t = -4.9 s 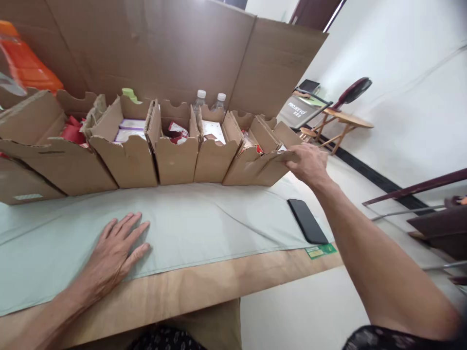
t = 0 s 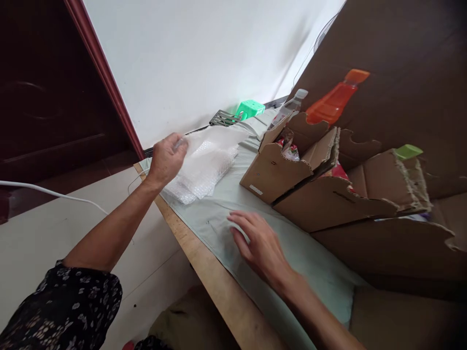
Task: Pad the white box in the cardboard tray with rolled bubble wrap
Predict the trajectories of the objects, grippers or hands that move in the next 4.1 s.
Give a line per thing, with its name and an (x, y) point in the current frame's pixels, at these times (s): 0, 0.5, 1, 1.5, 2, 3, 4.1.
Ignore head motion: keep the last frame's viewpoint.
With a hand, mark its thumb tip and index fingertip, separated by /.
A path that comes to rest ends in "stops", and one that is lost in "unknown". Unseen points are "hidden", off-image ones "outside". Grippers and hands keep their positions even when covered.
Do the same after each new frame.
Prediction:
bubble wrap strip: (196, 185) (203, 184) (191, 187) (189, 187) (195, 189) (201, 179) outside
white wrapping sheets: (208, 154) (206, 153) (204, 153) (207, 150) (222, 185) stops
left hand: (189, 147)/(192, 147) (195, 192)/(205, 179) (189, 179)/(203, 172) (196, 148)/(196, 150) (196, 171)/(204, 163) (193, 151)/(198, 148) (268, 346)/(286, 335)
right hand: (234, 226)/(223, 220) (213, 189)/(207, 189) (209, 181)/(204, 184) (201, 196)/(193, 188) (208, 186)/(196, 187) (231, 174)/(219, 175) outside

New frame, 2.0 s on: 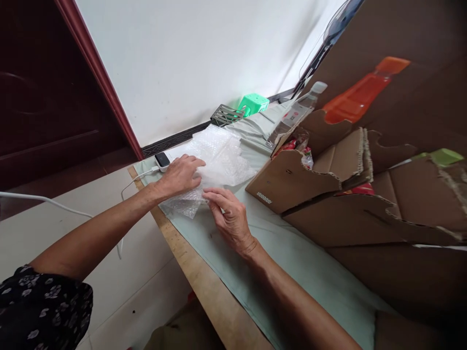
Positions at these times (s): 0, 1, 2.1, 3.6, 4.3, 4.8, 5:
bubble wrap strip: (196, 199) (202, 186) outside outside outside outside outside
left hand: (197, 176)/(205, 166) (194, 153)/(200, 150) outside outside/(295, 330) (277, 313)/(266, 287) (325, 301)/(335, 278) (350, 305)/(373, 280)
right hand: (210, 197)/(197, 197) (240, 191)/(226, 191) outside outside outside unknown

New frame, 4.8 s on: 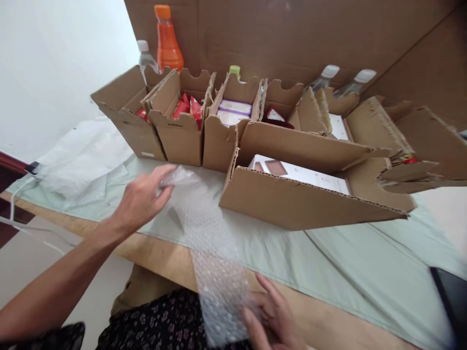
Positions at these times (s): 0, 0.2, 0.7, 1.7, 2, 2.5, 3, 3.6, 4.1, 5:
bubble wrap strip: (210, 253) (196, 234) (192, 229) (193, 218) (194, 221) (192, 223) (188, 231) (183, 247) (198, 286) (254, 141)
left hand: (171, 185)/(176, 170) (186, 179)/(192, 158) (170, 285)/(179, 246) (169, 253)/(179, 248) (174, 242)/(181, 234) (171, 243)/(179, 235) (168, 246)/(178, 236) (173, 259)/(179, 226) (199, 284)/(201, 237) (198, 266)/(210, 250)

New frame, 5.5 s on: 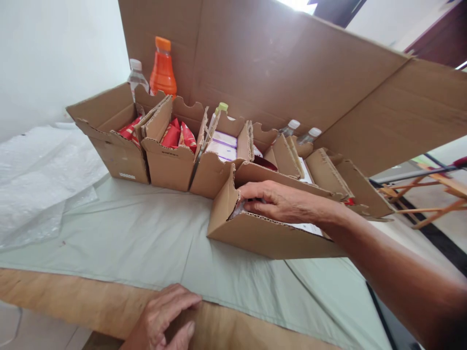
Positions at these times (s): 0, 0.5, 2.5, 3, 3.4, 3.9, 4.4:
cardboard tray with white box: (270, 222) (270, 222) (442, 312) (408, 281) (402, 266) (376, 222) (408, 228)
left hand: (185, 317)/(203, 302) (199, 270)/(192, 226) outside (241, 288)/(257, 275) (240, 287)/(251, 276) (237, 286)/(252, 276) (235, 285)/(250, 276)
right hand: (244, 204)/(232, 212) (348, 279)/(351, 258) unknown

